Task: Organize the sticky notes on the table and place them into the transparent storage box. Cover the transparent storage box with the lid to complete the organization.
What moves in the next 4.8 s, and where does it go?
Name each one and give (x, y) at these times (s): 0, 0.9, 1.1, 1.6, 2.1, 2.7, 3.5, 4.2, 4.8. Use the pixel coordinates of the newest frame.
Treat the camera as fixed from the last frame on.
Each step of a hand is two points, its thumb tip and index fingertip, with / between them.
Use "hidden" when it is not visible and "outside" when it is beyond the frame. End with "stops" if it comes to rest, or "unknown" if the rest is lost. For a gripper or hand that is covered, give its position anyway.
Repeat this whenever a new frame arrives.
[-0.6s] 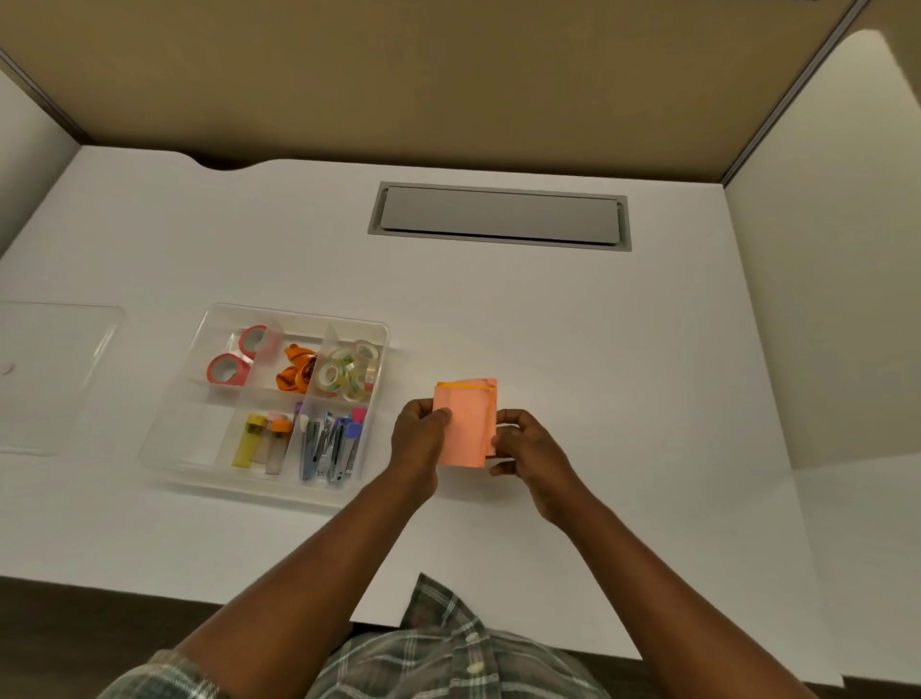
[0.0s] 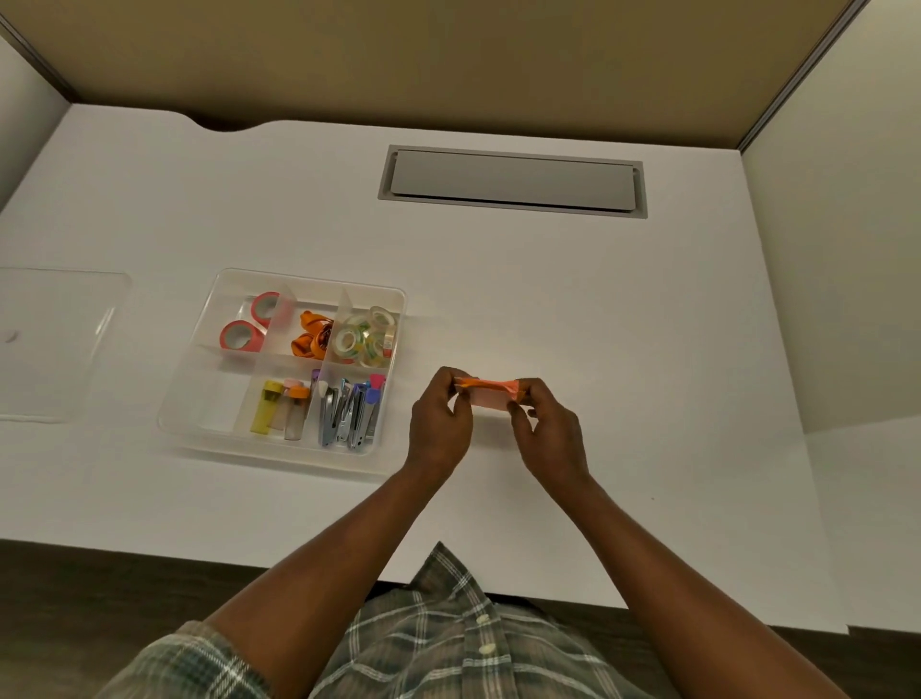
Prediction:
orange sticky note stack: (489, 392) (233, 361) (215, 377) (235, 388) (256, 411) stops
transparent compartment storage box: (288, 368) (298, 372) (290, 375) (295, 372) (297, 371) (301, 376) (323, 386) stops
clear plastic lid: (32, 342) (32, 342) (32, 342) (32, 342) (32, 342) (71, 360) (244, 98) (347, 361) (347, 368)
left hand: (461, 396)/(469, 385) (178, 378)/(187, 359) (152, 388)/(170, 372) (178, 383)/(178, 377) (79, 398)/(69, 389) (83, 402)/(84, 385) (97, 235)/(73, 285) (182, 397)/(181, 417) (201, 390)/(198, 387)
right hand: (516, 409)/(510, 394) (370, 403)/(392, 386) (366, 411)/(381, 385) (370, 409)/(384, 385) (374, 410)/(388, 384) (383, 410)/(394, 385) (422, 335)/(446, 330) (423, 413)/(416, 425) (410, 410)/(415, 399)

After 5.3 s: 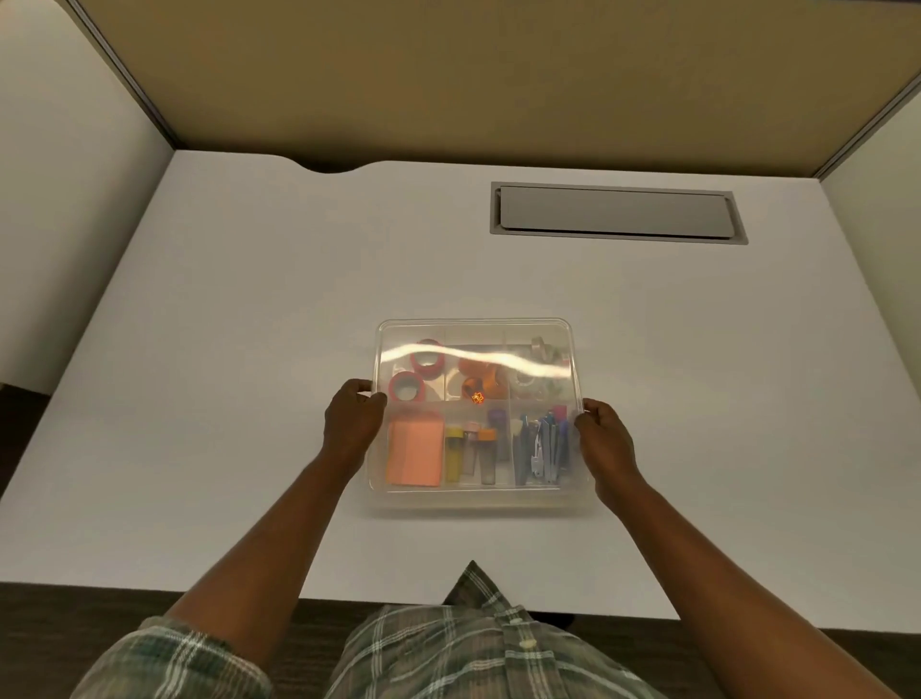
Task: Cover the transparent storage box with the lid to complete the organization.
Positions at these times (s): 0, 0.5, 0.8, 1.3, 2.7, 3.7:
transparent compartment storage box: (476, 418) (479, 416) (479, 417) (478, 413) (420, 383) (262, 352)
clear plastic lid: (476, 401) (478, 400) (479, 398) (477, 394) (414, 368) (245, 335)
left hand: (378, 397)/(376, 387) (385, 310)/(389, 341) (396, 312)/(384, 345) (397, 308)/(381, 321) (390, 410)/(337, 362) (267, 380)/(200, 350)
right hand: (579, 416)/(574, 405) (565, 328)/(556, 350) (551, 308)/(557, 341) (556, 311)/(560, 329) (463, 383)/(506, 340) (296, 365)/(347, 312)

